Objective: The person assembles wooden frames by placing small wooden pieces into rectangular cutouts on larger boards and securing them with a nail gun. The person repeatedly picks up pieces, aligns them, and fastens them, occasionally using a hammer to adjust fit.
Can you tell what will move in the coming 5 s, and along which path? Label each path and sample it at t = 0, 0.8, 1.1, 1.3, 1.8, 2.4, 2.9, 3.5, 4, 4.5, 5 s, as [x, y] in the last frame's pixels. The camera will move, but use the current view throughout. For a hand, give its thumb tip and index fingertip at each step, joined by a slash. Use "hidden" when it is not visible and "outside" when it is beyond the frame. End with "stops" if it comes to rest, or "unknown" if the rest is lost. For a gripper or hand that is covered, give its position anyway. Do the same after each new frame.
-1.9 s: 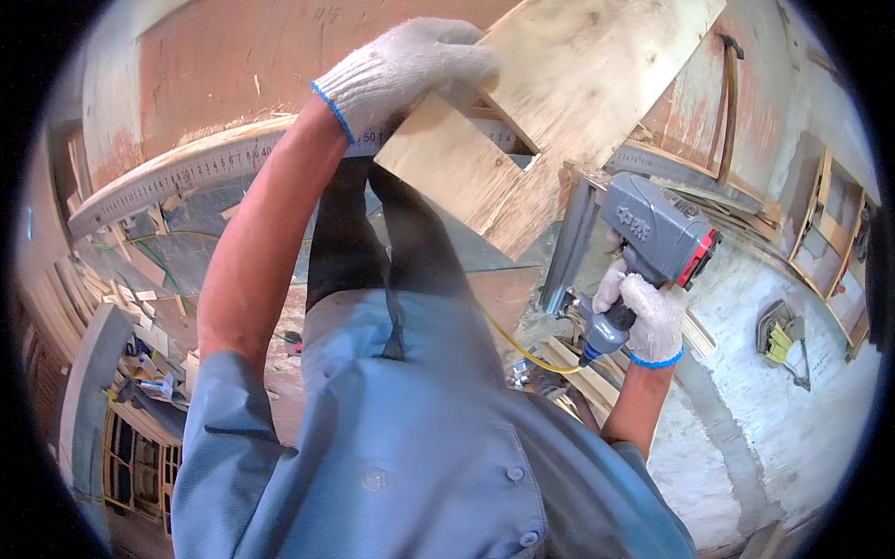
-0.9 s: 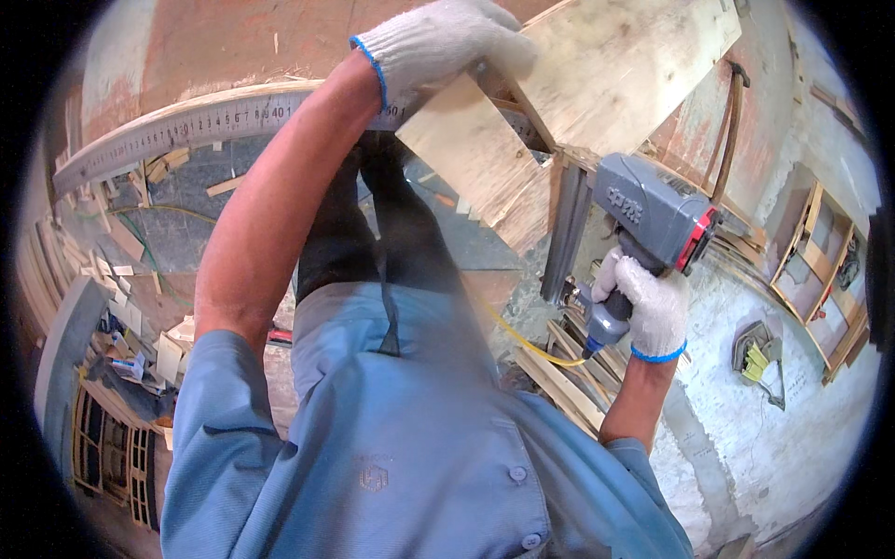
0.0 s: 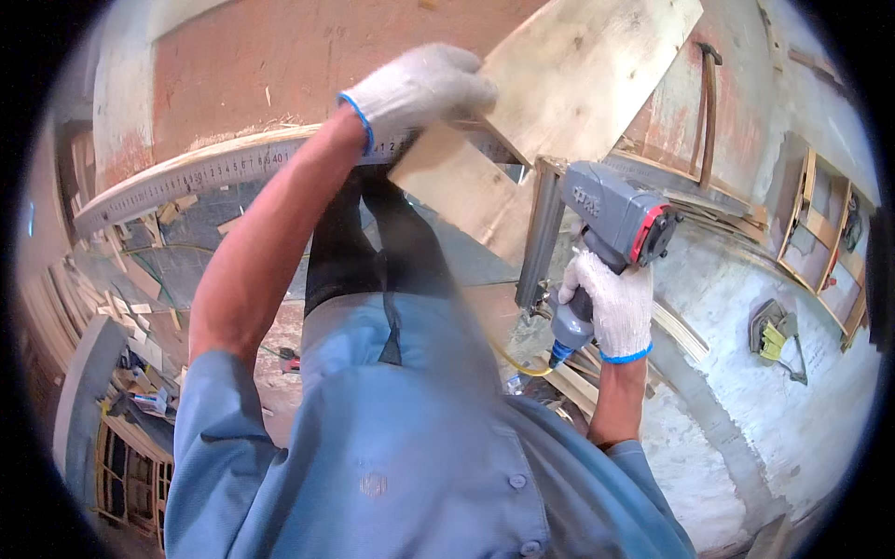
grey pneumatic nail gun: [601, 228] [596, 218] [592, 212] [590, 216] [614, 234] [622, 202] [609, 229] [611, 230] [633, 209] [582, 285] [564, 278]
notched plywood panel with backing strips: [559, 105] [587, 105] [586, 91] stops
short pale wooden strip: hidden hidden hidden hidden hidden hidden hidden hidden outside [461, 59] [488, 76]
left hand: [492, 101]/[475, 103] [493, 96]/[493, 92] [480, 76]/[486, 80] [483, 82]/[486, 81] [504, 145]/[501, 112] outside unknown
right hand: [579, 260]/[584, 237] [568, 249]/[569, 229] [562, 244]/[563, 224] [559, 245]/[562, 232] [593, 257]/[594, 249] [603, 217]/[606, 209] [599, 239]/[607, 226] [594, 240]/[601, 230] [619, 218]/[612, 203] [563, 297]/[568, 284] [552, 293]/[550, 278]

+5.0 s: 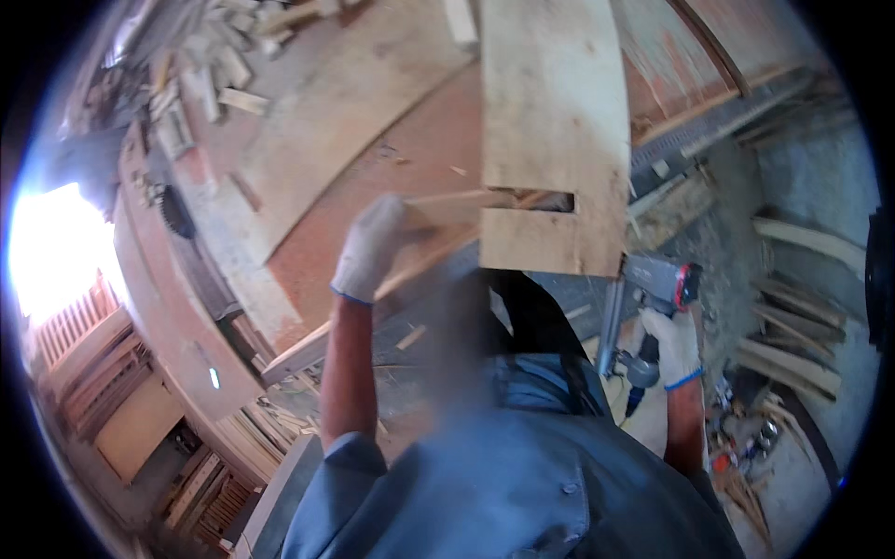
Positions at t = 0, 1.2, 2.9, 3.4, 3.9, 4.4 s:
grey pneumatic nail gun: [652, 293] [651, 308] [654, 315] [652, 309] [633, 300] [641, 304]
notched plywood panel with backing strips: [554, 112] [535, 158] [539, 171] [542, 170] [553, 161] [583, 161]
short pale wooden strip: [450, 207] [487, 178] [491, 158] [472, 160] [442, 167] hidden
left hand: [399, 208]/[411, 206] [461, 206]/[470, 204] [479, 214]/[488, 212] [477, 213]/[486, 214] [476, 225]/[471, 209] [516, 246]/[497, 233]
right hand: [643, 314]/[640, 300] [639, 333]/[637, 326] [639, 349]/[640, 336] [622, 356]/[624, 347] [595, 347]/[614, 323] [611, 345]/[622, 325]

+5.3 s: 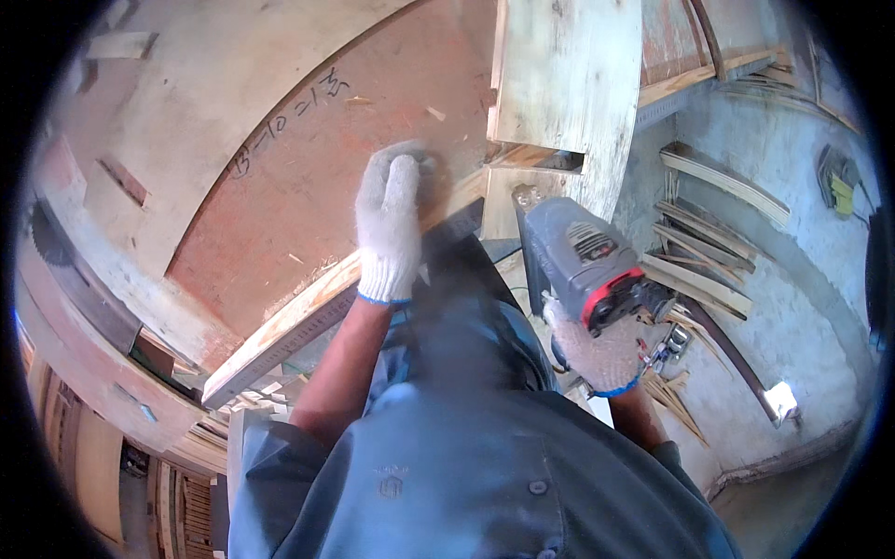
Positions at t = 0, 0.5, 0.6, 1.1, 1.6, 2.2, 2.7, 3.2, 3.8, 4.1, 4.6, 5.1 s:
grey pneumatic nail gun: [580, 268] [631, 234] [636, 221] [625, 218] [629, 233] [623, 233] [621, 234] [616, 234] [616, 224] [649, 251] [610, 242] [613, 244]
short tan wooden strip: [120, 45] [120, 45] [120, 45] [120, 45] [120, 45] [120, 45] [123, 47] [114, 60] [332, 153] [411, 206] [420, 201] [448, 197]
left hand: [408, 161]/[424, 154] [493, 182]/[478, 177] [495, 171]/[478, 159] [100, 106]/[98, 114] [63, 146]/[73, 141] [73, 145]/[79, 144] [112, 78]/[109, 45] [97, 86]/[169, 26] [334, 190]/[319, 148] [361, 238]/[357, 194] [361, 226]/[374, 177] [438, 211]/[453, 149]
right hand: [549, 306]/[558, 282] [610, 257]/[614, 243] [618, 243]/[622, 228] [611, 240]/[620, 221] [612, 252]/[622, 233] [609, 252]/[622, 231] [605, 251]/[614, 231] [597, 254]/[610, 233] [599, 245]/[598, 250] [633, 271]/[633, 244] [605, 259]/[595, 243] [609, 261]/[595, 244]

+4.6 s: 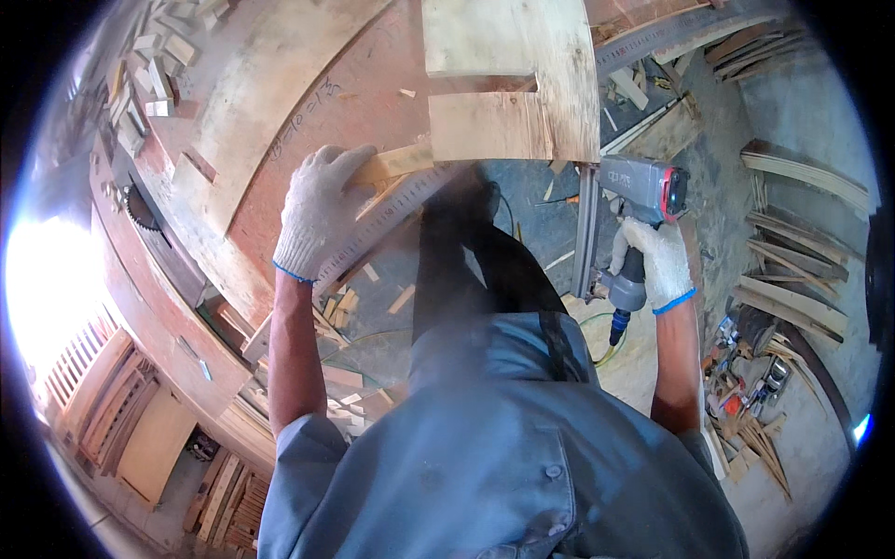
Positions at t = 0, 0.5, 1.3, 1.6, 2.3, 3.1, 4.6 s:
grey pneumatic nail gun: [632, 203] [634, 203] [637, 209] [643, 206] [634, 204] [648, 210] [618, 184]
short tan wooden strip: [399, 162] [415, 153] [424, 145] [430, 142] [419, 151] hidden [414, 111]
left hand: [364, 192]/[369, 151] [425, 175]/[422, 117] [434, 167]/[424, 124] [438, 171]/[424, 128] [432, 171]/[421, 127] [429, 160]/[425, 124] [430, 160]/[423, 122]
right hand: [627, 222]/[617, 208] [630, 223]/[616, 209] [633, 227]/[621, 210] [635, 228]/[622, 211] [631, 230]/[618, 212] [637, 236]/[628, 213] [594, 224]/[609, 187]

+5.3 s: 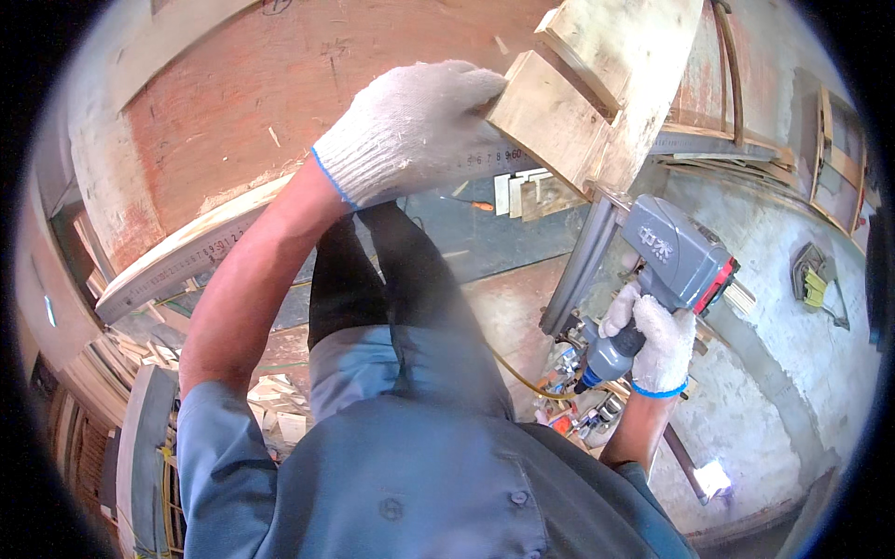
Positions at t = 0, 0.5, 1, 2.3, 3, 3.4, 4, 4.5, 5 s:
grey pneumatic nail gun: [663, 266] [665, 266] [669, 259] [660, 266] [655, 270] [649, 261] [633, 251] [620, 240] [617, 250]
notched plywood panel with backing strips: [615, 77] [615, 77] [615, 77] [615, 77] [609, 64] [618, 66] [623, 48] stops
left hand: [490, 136]/[498, 91] [482, 130]/[494, 91] [528, 145]/[519, 116] [487, 123]/[492, 91] [512, 139]/[487, 124] [491, 146]/[489, 123] [489, 84]/[470, 94] [488, 57]/[490, 74] [470, 31]/[485, 35]
right hand: [637, 296]/[632, 260] [635, 294]/[633, 259] [636, 290]/[636, 256] [621, 284]/[622, 261] [616, 291]/[615, 268] [614, 291]/[613, 264] [596, 274]/[599, 246] [576, 265]/[579, 238] [568, 271]/[573, 244]

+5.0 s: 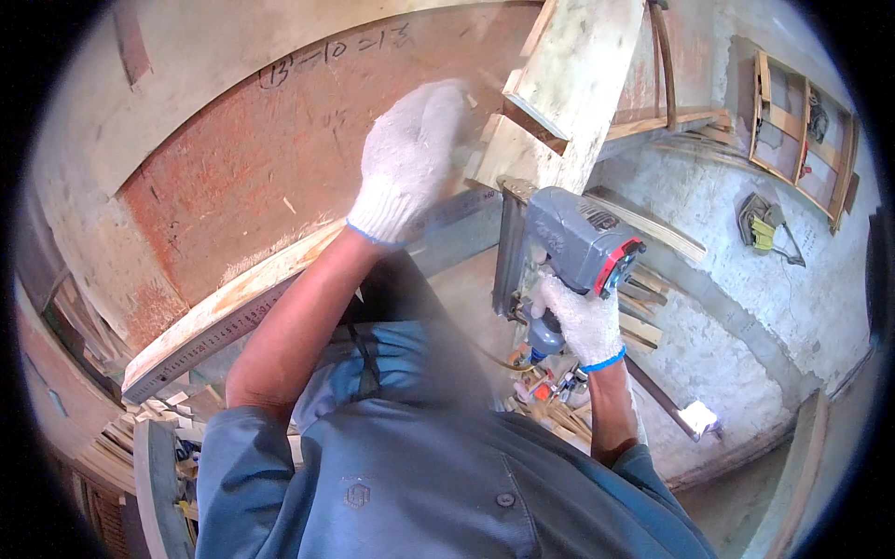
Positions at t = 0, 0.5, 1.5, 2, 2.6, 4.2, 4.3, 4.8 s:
grey pneumatic nail gun: [573, 252] [554, 239] [649, 87] stops
notched plywood panel with backing strips: [566, 81] [566, 81] [599, 44] [581, 9] outside [385, 20] outside [406, 149]
thin notched plywood sheet: [196, 63] [196, 63] [196, 63] [196, 63] [196, 63] outside outside [389, 62]
left hand: [457, 103]/[460, 93] [410, 84]/[422, 83] [487, 181]/[459, 169] [455, 147]/[432, 145] [141, 78]/[158, 71] unknown
right hand: [541, 278]/[542, 256] [533, 273]/[534, 254] [591, 18]/[587, 9] outside outside [619, 4]/outside [658, 11]/outside [587, 71]/[577, 74]

